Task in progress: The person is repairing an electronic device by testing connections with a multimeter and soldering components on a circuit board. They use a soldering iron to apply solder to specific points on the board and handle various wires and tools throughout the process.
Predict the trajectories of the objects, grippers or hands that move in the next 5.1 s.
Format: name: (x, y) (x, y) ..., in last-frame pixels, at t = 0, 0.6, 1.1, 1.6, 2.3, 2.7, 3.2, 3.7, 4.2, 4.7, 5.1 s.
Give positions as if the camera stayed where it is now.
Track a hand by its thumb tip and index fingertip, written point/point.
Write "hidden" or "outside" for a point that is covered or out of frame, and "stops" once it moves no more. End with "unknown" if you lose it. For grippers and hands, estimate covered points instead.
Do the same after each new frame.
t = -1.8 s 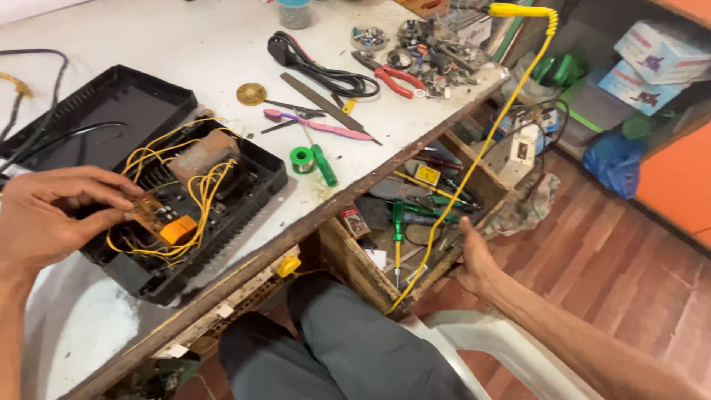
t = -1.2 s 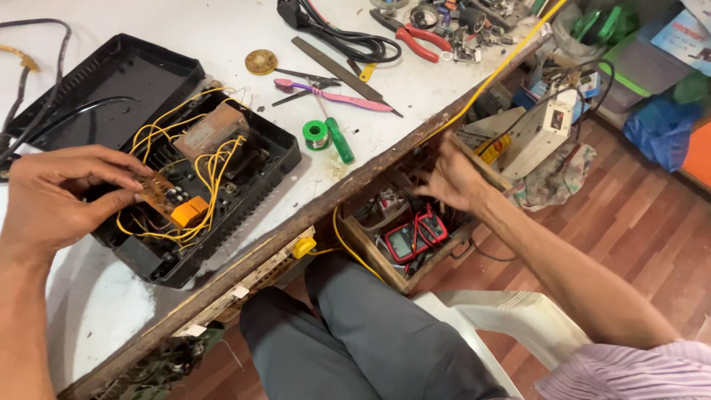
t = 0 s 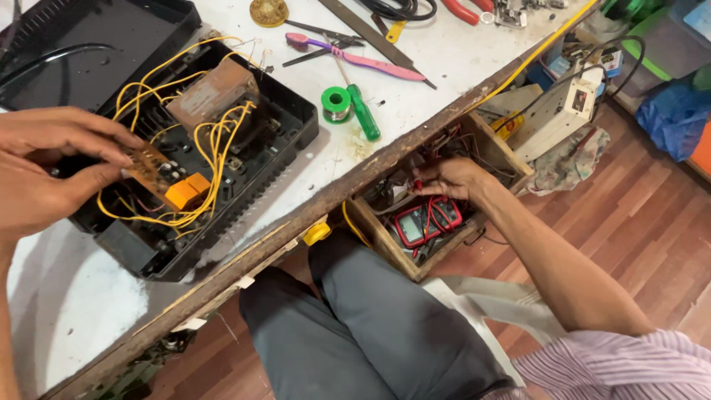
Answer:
small circuit board with orange relays: (162, 176) (137, 181) (165, 173) (157, 194) (142, 199) (137, 193) (135, 197) (132, 203) (132, 201) (131, 202) (132, 206)
grey and red multimeter probe: (422, 184) (416, 208) (583, 215) (483, 213) (248, 209) (173, 259) (147, 269) (142, 267) (145, 262) (152, 251) (151, 225)
left hand: (121, 160)/(124, 155) (106, 174)/(109, 167) (127, 162)/(129, 153) (122, 185)/(121, 173) (127, 172)/(137, 159) (120, 161)/(125, 151) (117, 162)/(122, 156) (111, 166)/(113, 159) (112, 167)/(113, 159) (110, 165)/(110, 162) (103, 170)/(104, 184)
right hand: (421, 167)/(414, 164) (414, 191)/(410, 199) (571, 200)/(565, 182) (198, 139)/(182, 109) (203, 192)/(205, 179) (128, 219)/(140, 214) (114, 225)/(126, 224) (116, 223)/(110, 212) (115, 224)/(117, 210) (122, 216)/(122, 202) (120, 211)/(120, 189)

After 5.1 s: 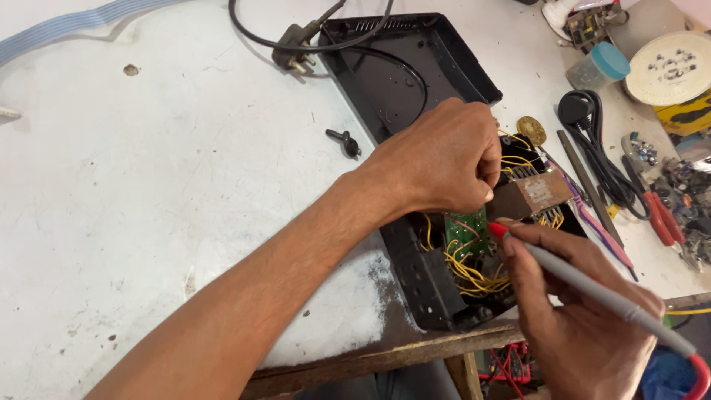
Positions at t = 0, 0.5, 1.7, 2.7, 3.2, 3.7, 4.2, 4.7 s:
grey and red multimeter probe: (589, 289) (581, 263) (602, 249) (593, 254) (589, 254) (596, 258) (604, 291) (615, 296)
left hand: (460, 184)/(465, 198) (450, 184)/(448, 195) (459, 184)/(466, 195) (455, 187)/(458, 199) (451, 188)/(453, 201) (464, 191)/(462, 204) (480, 198)/(479, 202) (481, 215)/(498, 201)
right hand: (516, 244)/(525, 226) (508, 235)/(513, 225) (524, 215)/(517, 213) (511, 231)/(506, 215) (508, 228)/(505, 208) (524, 223)/(516, 209) (538, 239)/(531, 229) (564, 239)/(554, 228)

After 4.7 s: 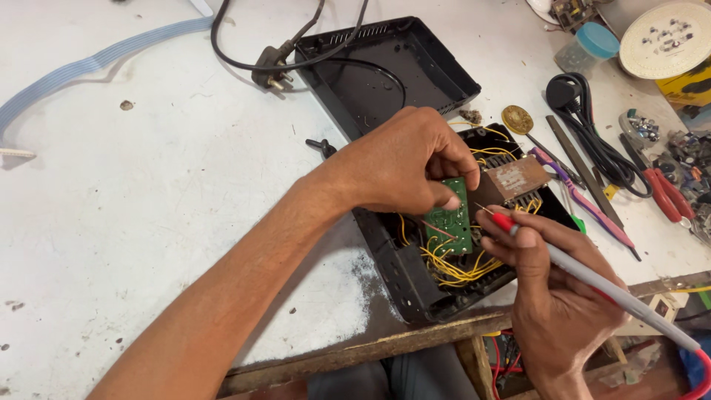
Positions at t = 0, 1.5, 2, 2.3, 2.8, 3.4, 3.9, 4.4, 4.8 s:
small circuit board with orange relays: (449, 218) (471, 226) (476, 224) (479, 220) stops
grey and red multimeter probe: (583, 274) (554, 310) (559, 315) (561, 312) (537, 315) (564, 304) (590, 251) (591, 250) (571, 242)
left hand: (453, 205)/(468, 189) (452, 201)/(456, 195) (459, 212)/(466, 204) (457, 208)/(457, 202) (455, 209)/(453, 203) (456, 208)/(456, 200) (460, 208)/(458, 199) (461, 206)/(456, 199) (452, 203)/(452, 200)
right hand: (530, 222)/(523, 211) (507, 258)/(524, 238) (510, 258)/(526, 243) (507, 257)/(527, 246) (497, 259)/(514, 242) (517, 234)/(529, 219) (511, 237)/(513, 218) (513, 237)/(516, 220) (500, 234)/(502, 218)

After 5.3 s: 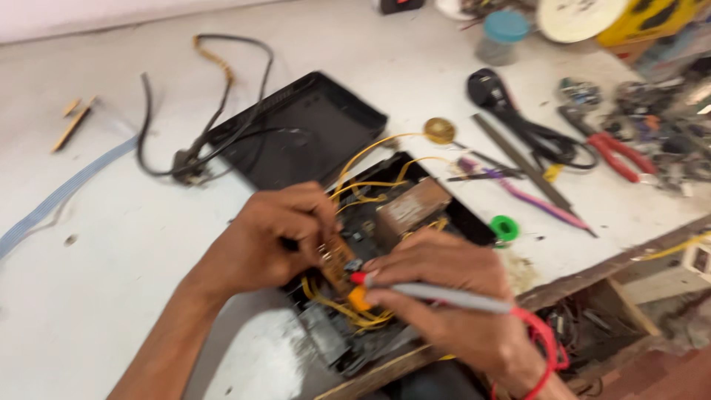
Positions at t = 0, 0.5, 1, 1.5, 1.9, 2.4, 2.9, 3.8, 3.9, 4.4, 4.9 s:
tiny black transistor: (540, 238) (540, 238) (536, 236) (481, 166) (445, 120) (441, 128) (441, 129) (442, 129) (442, 129) (444, 131) (450, 131)
left hand: (321, 265)/(303, 260) (319, 261)/(306, 258) (321, 263)/(315, 258) (317, 267)/(309, 265) (319, 267)/(313, 266) (322, 266)/(316, 265) (324, 267)/(315, 266) (322, 267)/(318, 267) stops
right hand: (367, 292)/(373, 279) (479, 358)/(471, 348) (551, 246)/(548, 230) (532, 189)/(528, 179) (450, 119)/(445, 113) (450, 122)/(444, 117) (447, 124)/(444, 120) (449, 127)/(446, 123) (448, 128)/(446, 124) (453, 125)/(453, 124) (459, 124)/(455, 123)

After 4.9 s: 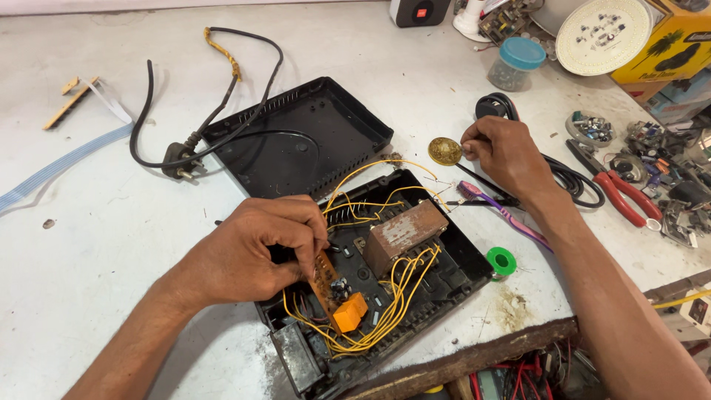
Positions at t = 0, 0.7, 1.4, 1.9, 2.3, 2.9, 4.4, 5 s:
right hand: (470, 144)/(466, 143) (475, 146)/(473, 134) (449, 187)/(442, 192) (338, 290)/(333, 261) (341, 292)/(334, 257) (345, 296)/(342, 265) (341, 284)/(349, 261) (339, 289)/(351, 255)

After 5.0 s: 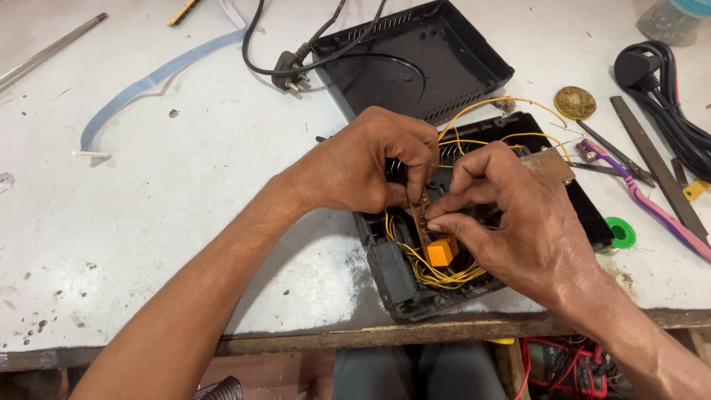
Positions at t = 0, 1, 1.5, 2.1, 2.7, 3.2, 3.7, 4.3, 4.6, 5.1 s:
small circuit board with orange relays: (425, 224) (427, 214) (416, 210) stops
left hand: (411, 199)/(411, 197) (419, 207)/(439, 187) (419, 198)/(434, 180) (408, 204)/(421, 189) (413, 204)/(418, 188) (408, 202)/(414, 190) (408, 202)/(405, 190) (405, 202)/(406, 192) (407, 204)/(412, 193) (416, 210)/(414, 193)
right hand: (440, 220)/(463, 186) (447, 253)/(455, 210) (434, 234)/(433, 208) (433, 229)/(432, 205) stops

